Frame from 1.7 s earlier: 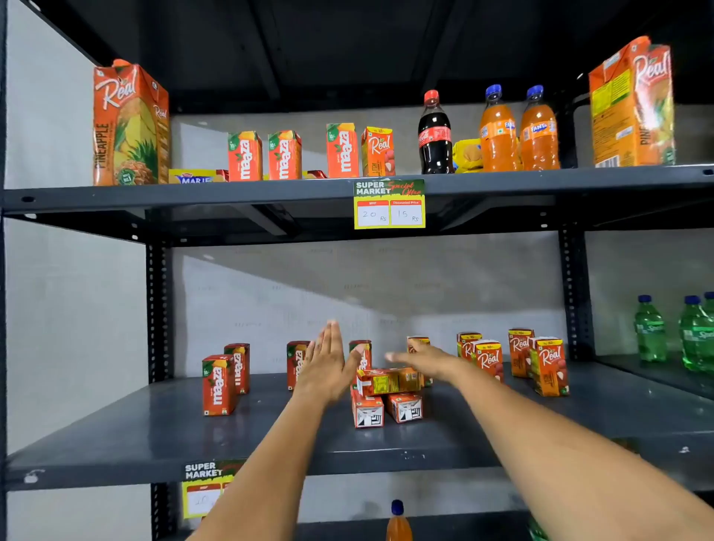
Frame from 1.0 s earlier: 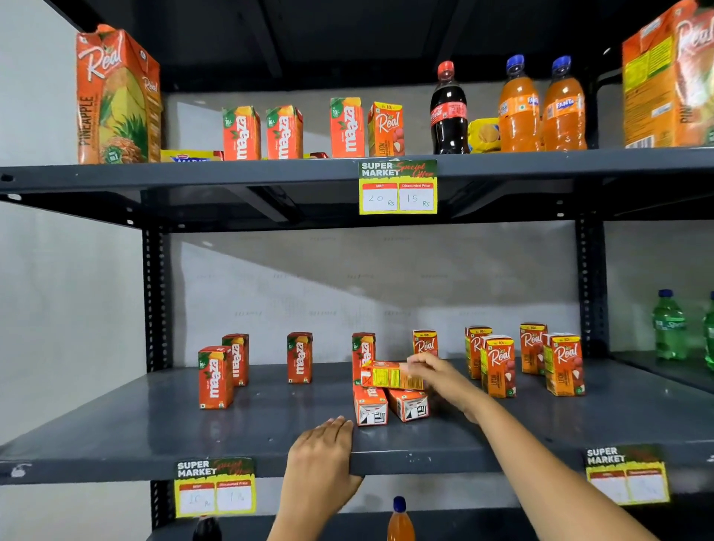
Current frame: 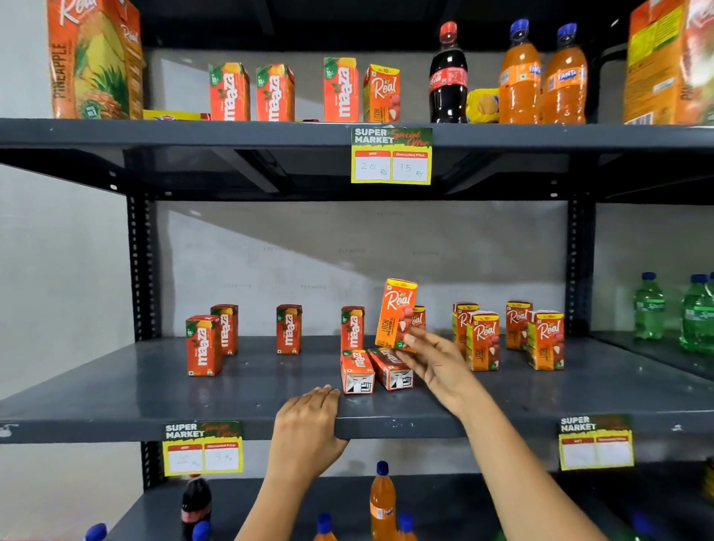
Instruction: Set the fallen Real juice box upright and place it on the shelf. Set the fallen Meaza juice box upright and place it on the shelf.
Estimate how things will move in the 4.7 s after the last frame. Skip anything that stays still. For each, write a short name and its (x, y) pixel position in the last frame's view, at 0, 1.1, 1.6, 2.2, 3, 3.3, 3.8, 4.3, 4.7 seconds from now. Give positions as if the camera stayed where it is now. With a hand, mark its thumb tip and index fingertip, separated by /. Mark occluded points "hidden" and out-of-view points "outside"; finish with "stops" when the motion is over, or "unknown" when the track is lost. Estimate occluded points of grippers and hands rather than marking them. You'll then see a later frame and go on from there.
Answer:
small Real juice box: (396, 313) (430, 342) stops
small Maaza juice box: (392, 369) (392, 369) (380, 366) (379, 346) (385, 333) (382, 336) (282, 347) (275, 346) (275, 346)
small Maaza juice box: (357, 371) (357, 371) (357, 371) (357, 371) (357, 371) (357, 371) (357, 371) (340, 376) (336, 368)
left hand: (343, 449)/(332, 411) (345, 445)/(334, 410) (344, 445)/(335, 411) (344, 445)/(334, 411) (302, 457)/(296, 405) (283, 448)/(275, 413) (287, 449)/(280, 420) (293, 434)/(282, 406) (320, 450)/(305, 417)
right hand: (405, 339)/(402, 330) (436, 366)/(439, 360) (376, 357)/(399, 363) (387, 344)/(386, 348) (398, 342)/(396, 333) (395, 344)/(393, 334) (288, 356)/(294, 343) (320, 360)/(348, 342) (326, 380)/(347, 368)

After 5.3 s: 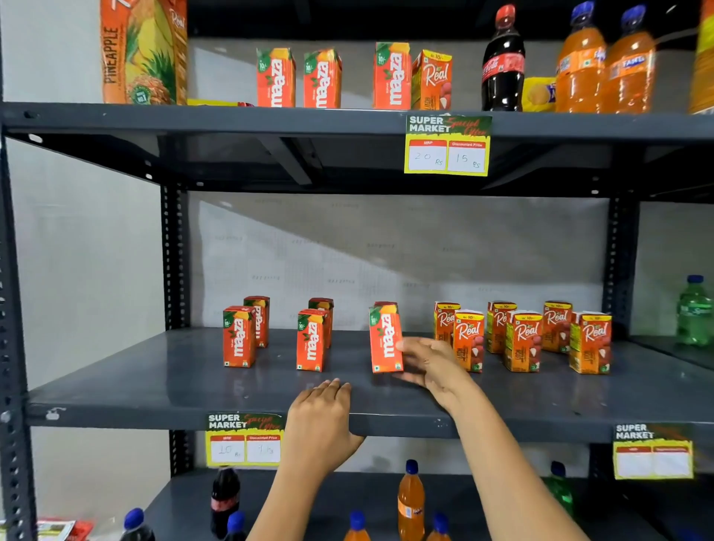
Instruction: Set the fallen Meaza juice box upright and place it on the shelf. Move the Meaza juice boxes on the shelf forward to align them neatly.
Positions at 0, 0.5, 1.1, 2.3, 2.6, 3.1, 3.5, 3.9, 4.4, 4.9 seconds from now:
small Maaza juice box: (386, 339) (404, 323) (392, 339) (385, 331) (385, 330) (386, 333) (384, 337) (385, 336) (382, 341) (382, 341)
left hand: (358, 450)/(342, 412) (356, 450)/(343, 410) (361, 457)/(347, 411) (329, 360)/(291, 350) (325, 359)/(290, 350) (326, 362)/(295, 354) (329, 363)/(298, 357) (327, 362)/(293, 354) (327, 367)/(282, 350) (484, 379)/(439, 359)
right hand: (394, 344)/(393, 343) (415, 336)/(412, 329) (397, 349)/(402, 341) (364, 345)/(410, 345) (364, 350)/(408, 339) (371, 362)/(406, 348) (366, 362)/(401, 355) (368, 362)/(402, 353) (379, 376)/(408, 360) (516, 380)/(536, 383)

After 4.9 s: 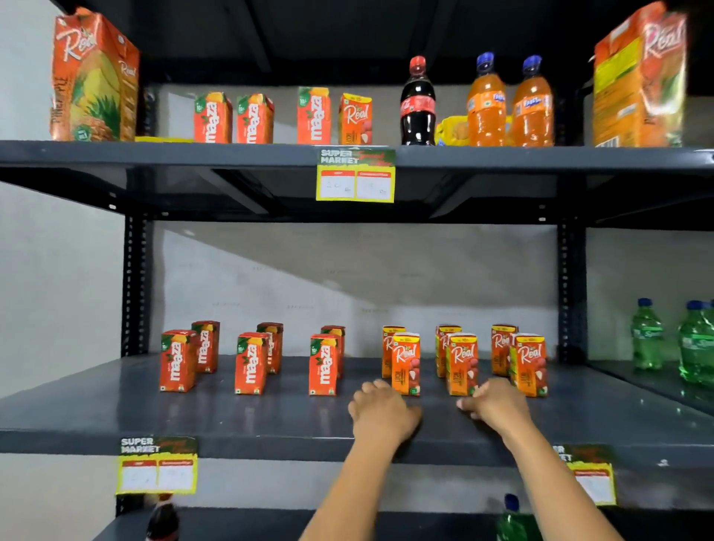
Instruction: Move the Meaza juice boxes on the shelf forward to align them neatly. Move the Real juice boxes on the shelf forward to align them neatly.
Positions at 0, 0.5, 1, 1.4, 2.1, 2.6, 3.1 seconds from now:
left hand: (416, 402)/(377, 383) (423, 387)/(385, 377) (416, 389)/(382, 381) stops
right hand: (450, 404)/(473, 407) (447, 384)/(468, 384) (449, 386)/(470, 386) (437, 376)/(485, 372) (448, 386)/(473, 382) (451, 387)/(474, 384) (452, 396)/(502, 381)

